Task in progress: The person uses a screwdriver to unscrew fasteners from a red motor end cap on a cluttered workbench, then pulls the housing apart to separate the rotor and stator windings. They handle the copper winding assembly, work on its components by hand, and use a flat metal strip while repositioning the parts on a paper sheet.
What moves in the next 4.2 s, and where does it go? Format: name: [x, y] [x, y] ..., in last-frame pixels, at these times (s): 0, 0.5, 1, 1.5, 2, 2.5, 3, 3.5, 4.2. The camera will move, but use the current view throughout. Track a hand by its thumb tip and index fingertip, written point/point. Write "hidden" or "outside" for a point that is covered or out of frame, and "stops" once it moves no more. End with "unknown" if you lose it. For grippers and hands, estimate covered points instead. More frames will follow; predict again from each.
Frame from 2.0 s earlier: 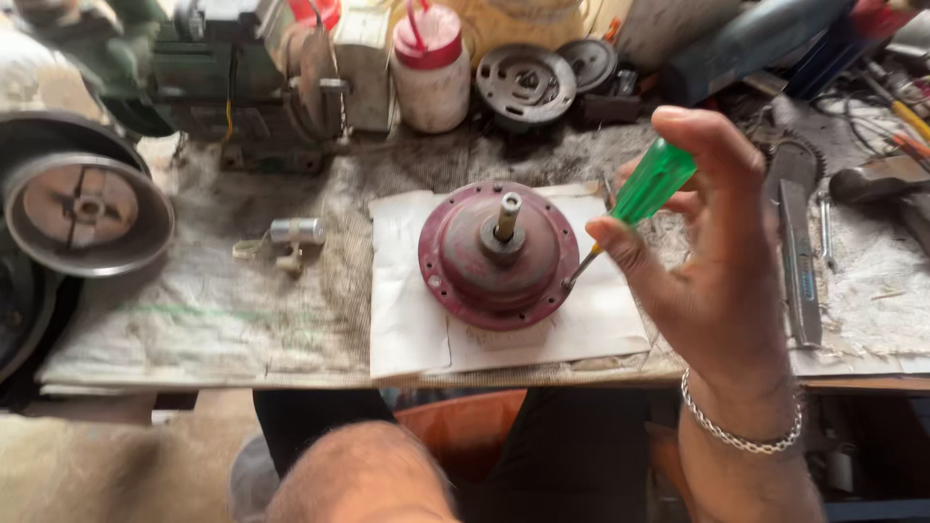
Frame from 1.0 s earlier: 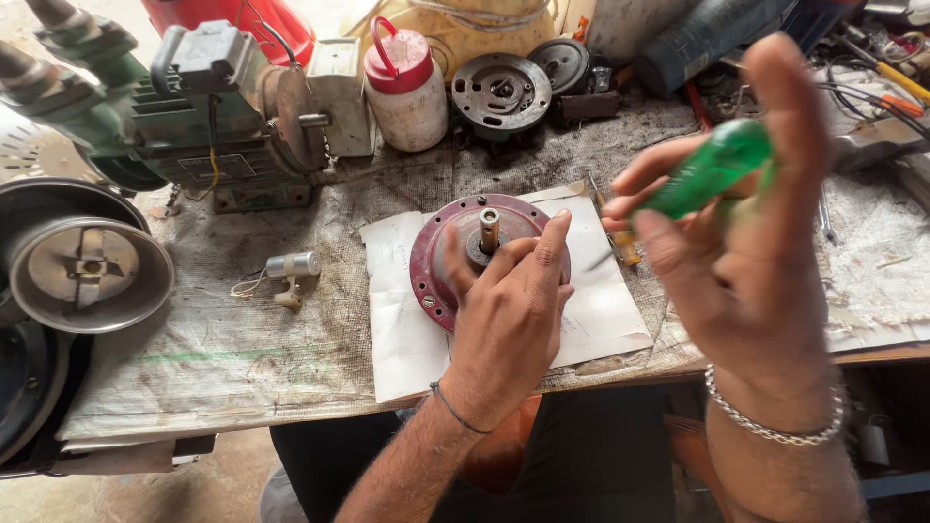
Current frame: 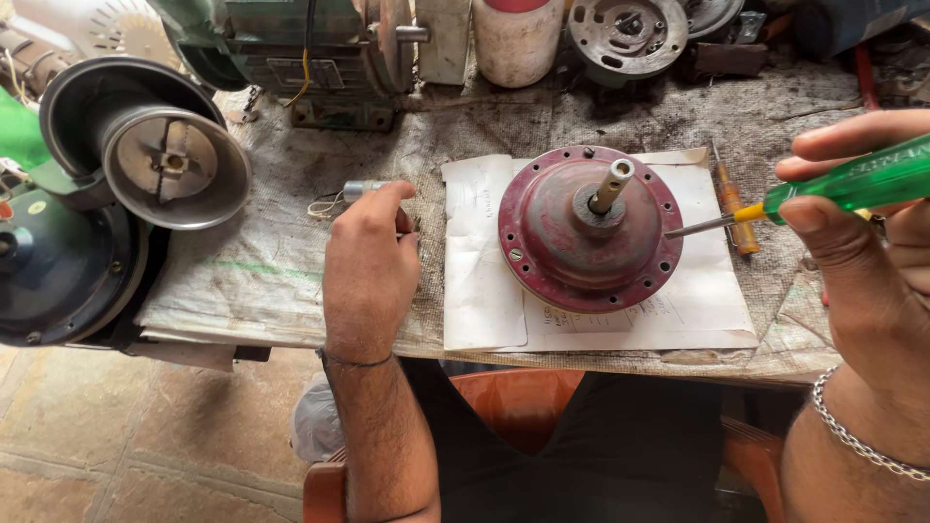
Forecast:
green-handled screwdriver: [821, 193] [808, 212] [660, 169] [795, 187] [748, 241] [746, 244] [759, 219] [798, 236] [876, 226]
red motor cover with shaft and stator: [590, 228] [590, 228] [602, 233] [611, 227] [611, 227] [609, 228] [614, 222] stops
left hand: [407, 233]/[410, 193] [507, 285]/[508, 233] [600, 319]/[570, 259] [646, 323]/[659, 280] [625, 316]/[644, 288] [618, 319]/[641, 286] [658, 293]/[667, 270] [674, 311]/[663, 275] [639, 304]/[663, 247]
right hand: [786, 197]/[817, 171] [761, 219]/[821, 170] [603, 210]/[709, 89] [759, 218]/[844, 81] [686, 278]/[785, 157] [691, 279]/[779, 165] [684, 271]/[834, 137] [693, 265]/[879, 113] [859, 225]/[905, 183]

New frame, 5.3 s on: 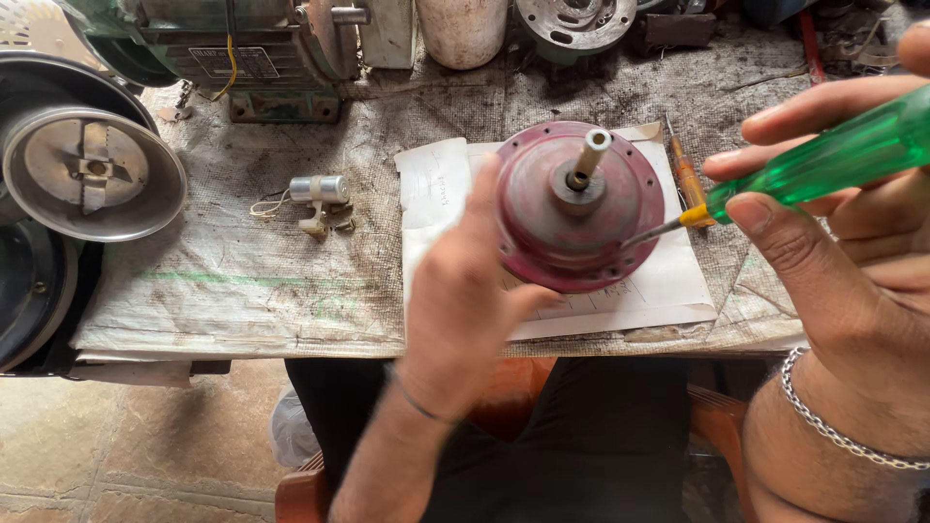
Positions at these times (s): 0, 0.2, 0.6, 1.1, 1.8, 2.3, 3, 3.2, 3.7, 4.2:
green-handled screwdriver: [792, 174] [800, 181] [796, 172] [798, 178] [792, 192] [764, 193] [753, 194] [748, 197] [757, 198] [779, 196]
left hand: [557, 297]/[497, 156] [553, 316]/[526, 207] [583, 305]/[556, 261] [639, 300]/[628, 271] [629, 290]/[618, 281] [628, 290]/[616, 285] [630, 284]/[621, 271] [633, 288]/[621, 270] [636, 286]/[663, 215] [628, 289]/[657, 211]
right hand: [752, 207]/[866, 97] [751, 205]/[803, 149] [733, 202]/[777, 166] [737, 212]/[781, 135] [750, 237]/[866, 95] [684, 241]/[827, 108] [684, 227]/[818, 80] [680, 228]/[816, 83] [702, 237]/[826, 106] [681, 234]/[854, 81]

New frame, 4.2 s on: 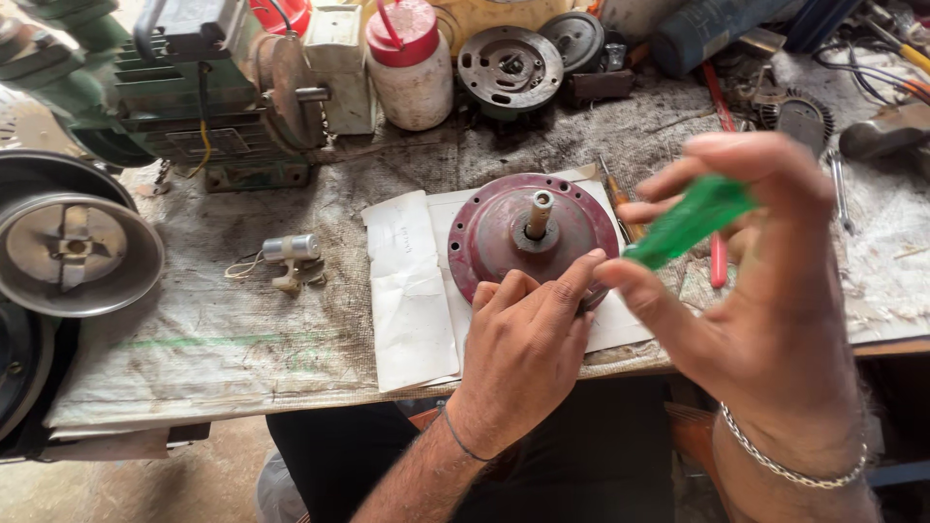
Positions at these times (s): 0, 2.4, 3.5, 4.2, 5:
green-handled screwdriver: [676, 230] [730, 189] [737, 245] [704, 256] [744, 327]
left hand: [586, 319]/[597, 246] [292, 304]/[279, 252] [543, 213]/[531, 199] [546, 329]/[499, 164] [609, 370]/[574, 322]
right hand: [608, 267]/[709, 136] [746, 202]/[762, 166] [735, 265]/[721, 235] [703, 278]/[680, 249] [729, 352]/[718, 320]

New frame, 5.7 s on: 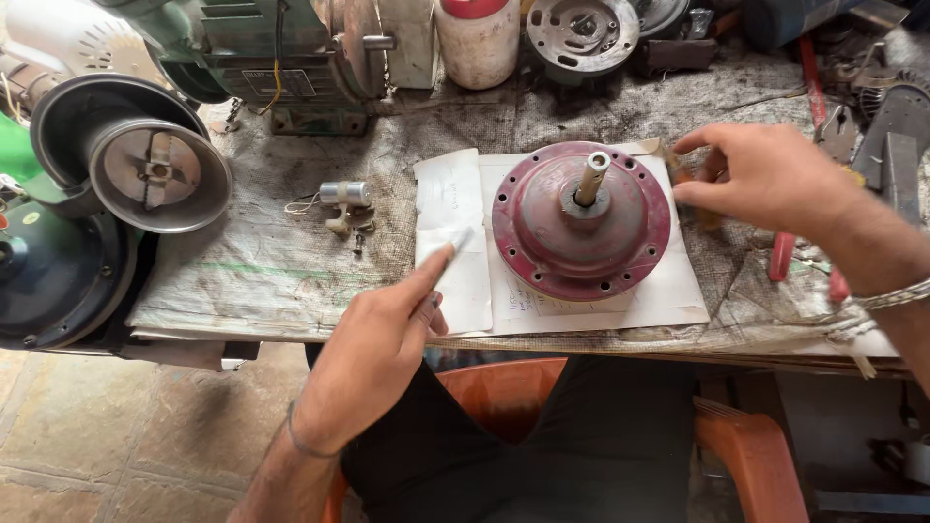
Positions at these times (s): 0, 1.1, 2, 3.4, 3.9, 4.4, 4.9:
green-handled screwdriver: [448, 259] [449, 288] [467, 311] [461, 273] [457, 267] [455, 257] [448, 225]
small orange-handled screwdriver: [689, 189] [729, 196] [716, 219] [681, 286] [719, 232] [710, 212] [691, 194]
left hand: [433, 301]/[449, 246] [447, 296]/[480, 286] [456, 322]/[489, 299] [450, 282]/[477, 261] [449, 277]/[477, 257] [442, 265]/[471, 252] [443, 235]/[467, 229]
right hand: [683, 190]/[682, 147] [720, 210]/[702, 198] [709, 230]/[687, 219] [709, 305]/[701, 294] [704, 247]/[687, 234] [684, 227]/[673, 215] [665, 213]/[654, 206]

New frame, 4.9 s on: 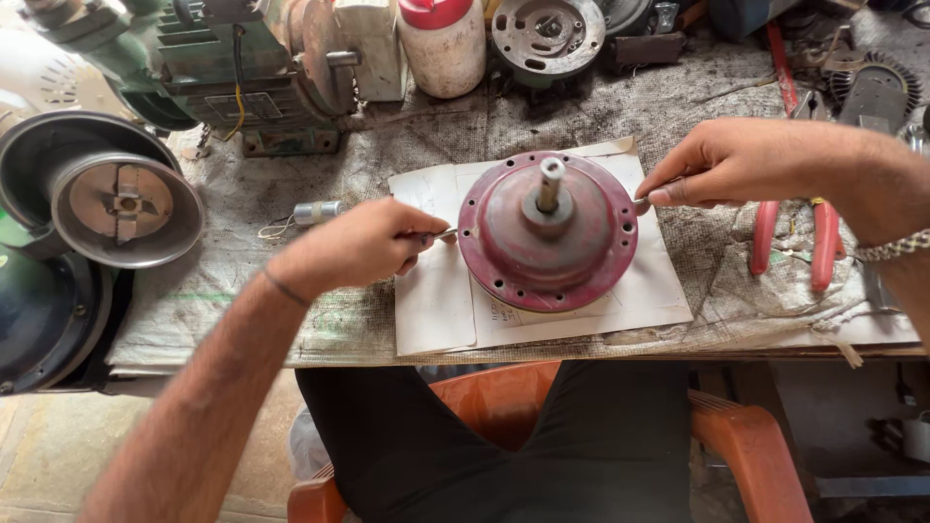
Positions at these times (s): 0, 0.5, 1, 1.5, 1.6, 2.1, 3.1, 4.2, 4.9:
green-handled screwdriver: [429, 237] [429, 242] [434, 244] [434, 243] [346, 241] [345, 222] [401, 253] [690, 175] [690, 175]
small orange-handled screwdriver: [668, 190] [660, 190] [657, 189] [652, 192] [650, 193] [670, 187] [708, 177] hidden [724, 213]
red motor cover with shaft and stator: [548, 230] [550, 233] [551, 231] [549, 233] [551, 231] [555, 230] [544, 226] [551, 223] [450, 168]
left hand: [424, 247]/[449, 238] [423, 251]/[447, 246] [417, 252]/[448, 246] [411, 247]/[445, 248] [412, 247]/[436, 247] [443, 236]/[448, 234] [419, 208]/[404, 198] [598, 194]/[500, 135] [387, 103]/[458, 93]
right hand: [646, 211]/[635, 202] [643, 205]/[646, 200] [643, 207]/[648, 195] [645, 205]/[644, 199] [651, 205]/[646, 198] [640, 202]/[646, 197] [714, 199]/[716, 152] [685, 226]/[726, 172] [586, 325]/[597, 242]

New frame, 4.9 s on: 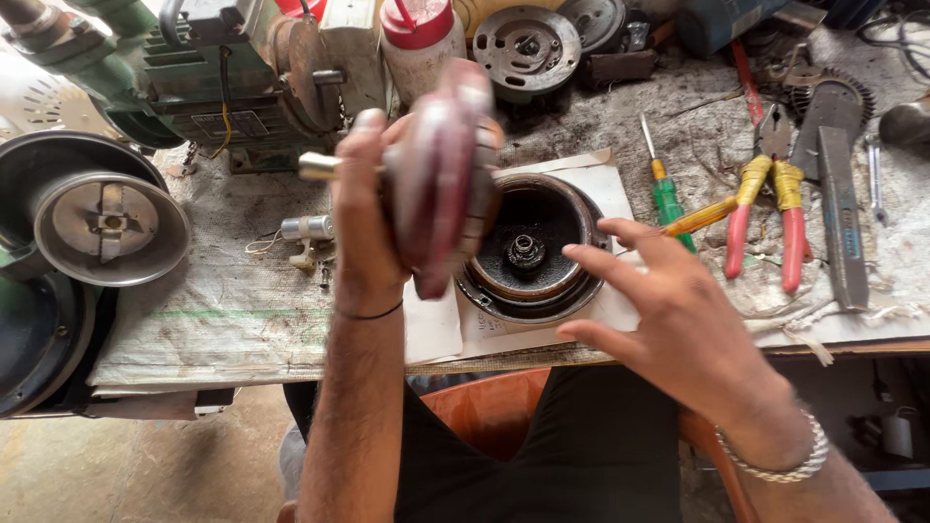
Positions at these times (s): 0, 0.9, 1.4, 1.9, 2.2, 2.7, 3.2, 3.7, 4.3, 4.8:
red motor cover with shaft and stator: [433, 182] [400, 255] [396, 249] [401, 248] [402, 248] [405, 248] [401, 248] [398, 249] [412, 256] [398, 265]
dark motor housing with rotor ring: [529, 247] [529, 245] [529, 248] [531, 247] [531, 248] [531, 247] [531, 246] [529, 239] [485, 159] [434, 150]
left hand: [370, 120]/[439, 109] [339, 226]/[392, 199] [335, 221]/[384, 188] [343, 220]/[388, 187] [344, 220]/[388, 186] [346, 226]/[394, 191] [343, 225]/[394, 191] [340, 223]/[390, 191] [368, 235]/[386, 203] [337, 259]/[364, 216]
right hand: [569, 331]/[577, 250] [526, 322]/[575, 183] [517, 303]/[562, 182] [525, 304]/[555, 181] [523, 296]/[552, 179] [521, 299]/[555, 190] [529, 316]/[561, 175] [530, 317]/[563, 158] [476, 209]/[534, 109] [426, 201]/[471, 94]

